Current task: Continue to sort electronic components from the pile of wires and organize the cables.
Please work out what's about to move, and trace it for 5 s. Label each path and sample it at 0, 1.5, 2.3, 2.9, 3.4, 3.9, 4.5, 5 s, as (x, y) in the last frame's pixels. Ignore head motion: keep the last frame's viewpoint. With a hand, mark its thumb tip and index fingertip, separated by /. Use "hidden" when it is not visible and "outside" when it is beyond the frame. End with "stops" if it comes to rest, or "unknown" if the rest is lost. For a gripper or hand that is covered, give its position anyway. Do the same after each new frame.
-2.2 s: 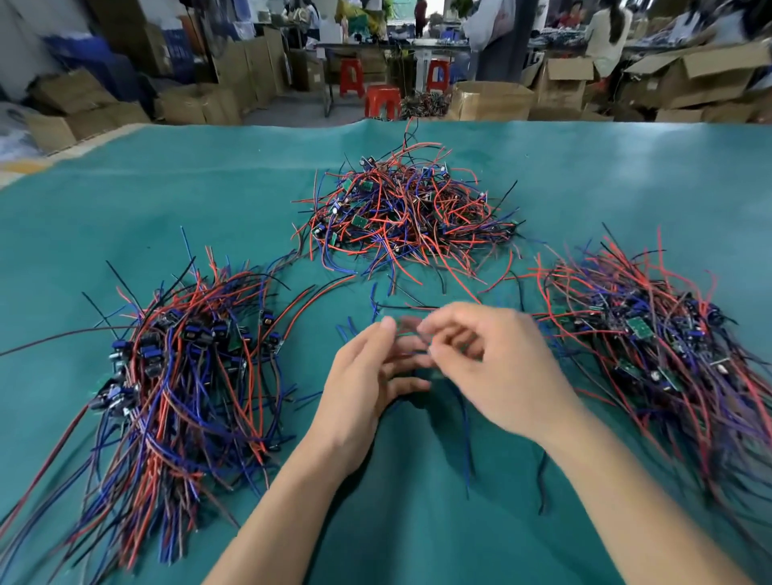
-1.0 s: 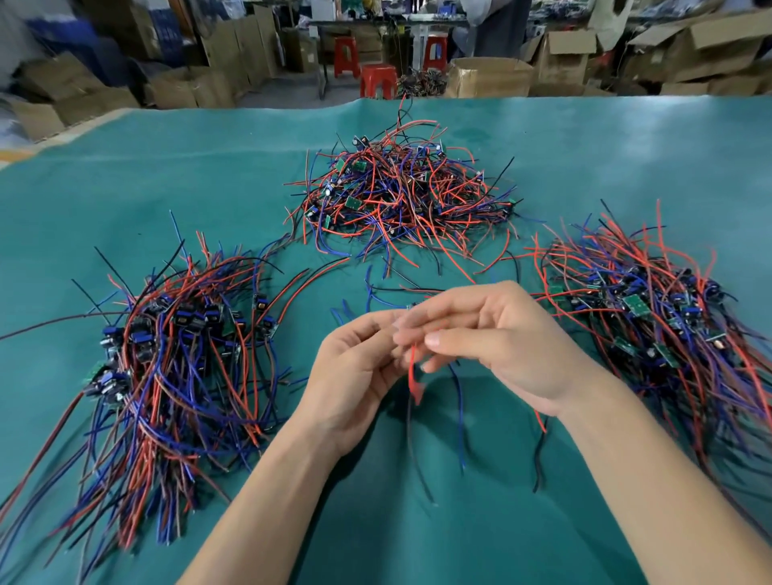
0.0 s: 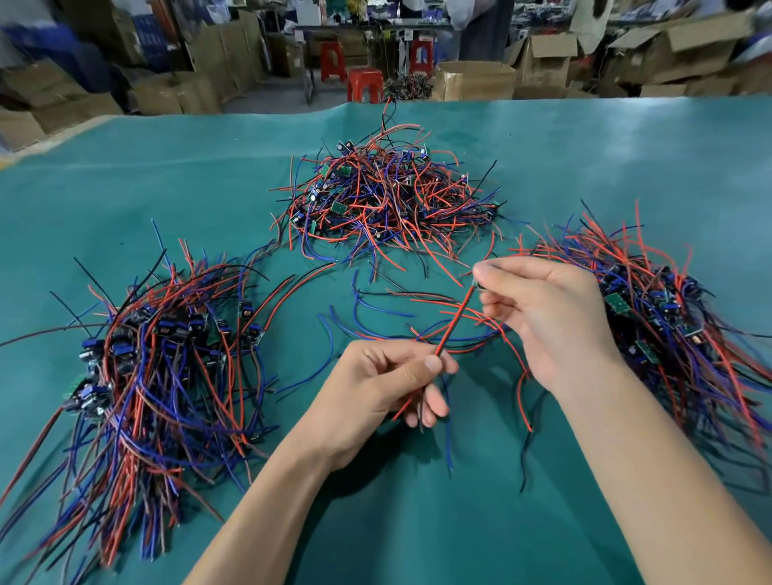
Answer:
small circuit board with wires: hidden hidden (413, 274) (397, 317) (422, 341) (430, 361) (405, 330) (471, 277)
left hand: (440, 360)/(453, 373) (419, 357)/(432, 355) (398, 322)/(417, 315) (398, 332)/(401, 346) (423, 336)/(423, 349) (428, 345)/(426, 378) (397, 344)/(417, 338) (421, 358)/(439, 362)
right hand: (470, 273)/(474, 272) (396, 223)/(397, 212) (422, 303)/(422, 294) (400, 328)/(418, 337) (415, 324)/(416, 332) (467, 277)/(468, 297) (426, 296)/(426, 313) (468, 273)/(469, 278)

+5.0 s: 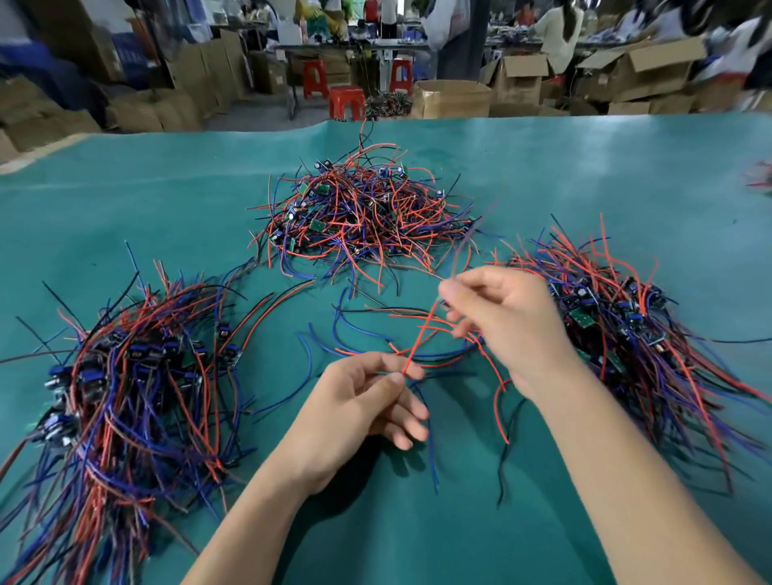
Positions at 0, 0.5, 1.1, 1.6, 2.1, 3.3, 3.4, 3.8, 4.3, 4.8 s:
small circuit board with wires: (445, 293) (674, 264) hidden hidden hidden hidden hidden hidden hidden hidden
small circuit board with wires: hidden hidden hidden (393, 164) (411, 292) (360, 336) (358, 339) (358, 335) (379, 342) (392, 354)
left hand: (398, 374)/(416, 377) (402, 374)/(409, 379) (407, 379)/(410, 375) (402, 379)/(410, 375) (381, 343)/(402, 341) (359, 343)/(376, 333) (355, 344)/(372, 335) (358, 336)/(381, 327) (381, 357)/(396, 336) (401, 362)/(403, 355)
right hand: (441, 289)/(443, 294) (649, 251)/(656, 261) (394, 217)/(370, 206) (390, 173)/(384, 163) (413, 311)/(405, 297) (430, 311)/(433, 317) (440, 308)/(444, 311) (448, 332)/(441, 311) (390, 327)/(383, 325) (427, 306)/(424, 323)

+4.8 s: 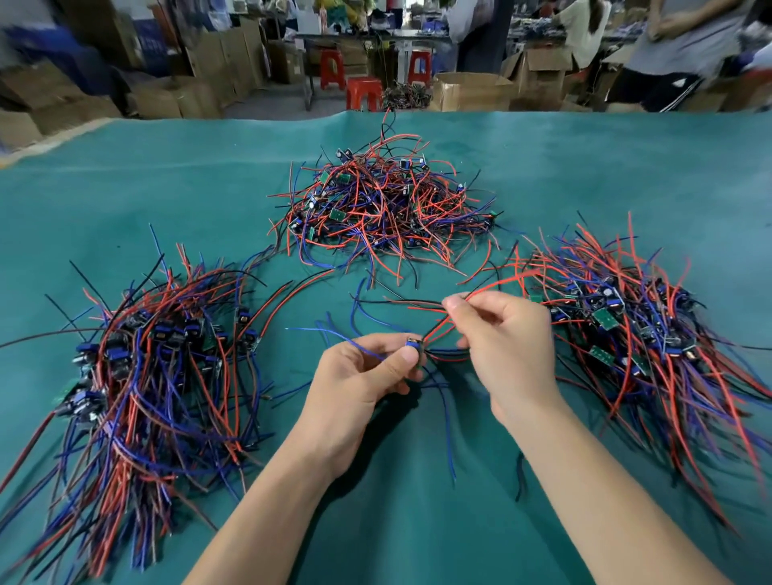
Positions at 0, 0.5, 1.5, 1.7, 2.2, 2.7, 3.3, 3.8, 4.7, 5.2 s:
small circuit board with wires: (413, 346) (375, 324) (575, 225) (685, 249) hidden hidden hidden hidden hidden hidden
small circuit board with wires: hidden hidden hidden hidden hidden hidden (409, 257) (366, 318) (410, 350) (391, 330)
left hand: (423, 354)/(424, 348) (377, 336)/(385, 325) (340, 317)/(365, 337) (367, 327)/(389, 353) (383, 346)/(394, 358) (381, 349)/(393, 355) (402, 337)/(405, 331) (378, 326)/(391, 317) (422, 363)/(431, 372) (404, 346)/(418, 337)
right hand: (448, 299)/(445, 316) (502, 281)/(481, 301) (593, 206)/(564, 237) (678, 216)/(669, 250) (469, 225)/(471, 240) (422, 236)/(413, 229) (401, 268)/(414, 258) (416, 326)/(417, 330) (439, 290)/(451, 305) (554, 249)/(545, 264)

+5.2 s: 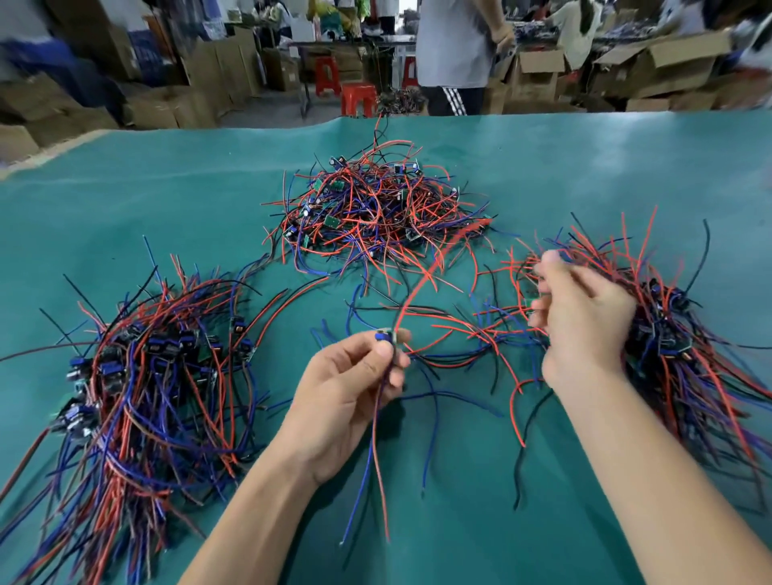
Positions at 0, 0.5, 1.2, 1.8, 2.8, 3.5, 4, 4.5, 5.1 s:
small circuit board with wires: (385, 338) (396, 341) (625, 243) hidden hidden hidden hidden hidden hidden
small circuit board with wires: hidden hidden hidden hidden (416, 182) (402, 242) (382, 226) (445, 323) (410, 348)
left hand: (399, 354)/(413, 345) (408, 364)/(411, 355) (432, 391)/(444, 407) (407, 366)/(415, 364) (408, 368)/(412, 363) (393, 348)/(381, 312) (391, 353)/(391, 327) (372, 318)/(410, 337) (408, 355)/(418, 370)
right hand: (548, 253)/(539, 268) (384, 352)/(401, 356) (631, 212)/(622, 230) (425, 228)/(415, 237) (413, 186)/(415, 192) (403, 249)/(397, 238) (375, 227)/(391, 205) (444, 327)/(414, 319) (401, 332)/(405, 303)

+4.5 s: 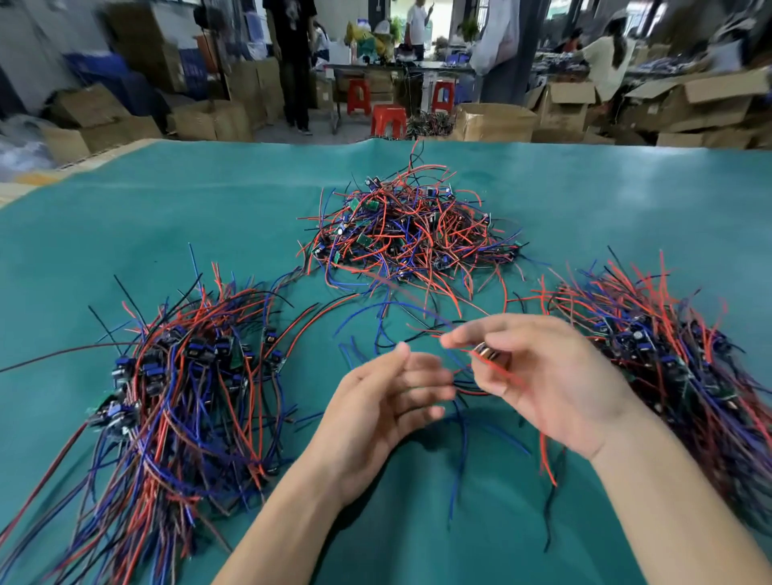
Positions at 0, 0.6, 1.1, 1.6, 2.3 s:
small circuit board with wires: (485, 352) (443, 373) (454, 388) (430, 357) (566, 295)
left hand: (409, 340)/(444, 362) (443, 381)/(451, 396) (453, 392)/(455, 416) (422, 370)/(450, 368) (461, 412)/(480, 439)
right hand: (484, 356)/(452, 345) (434, 356)/(440, 327) (547, 307)/(541, 312) (419, 366)/(423, 353) (559, 293)/(552, 300)

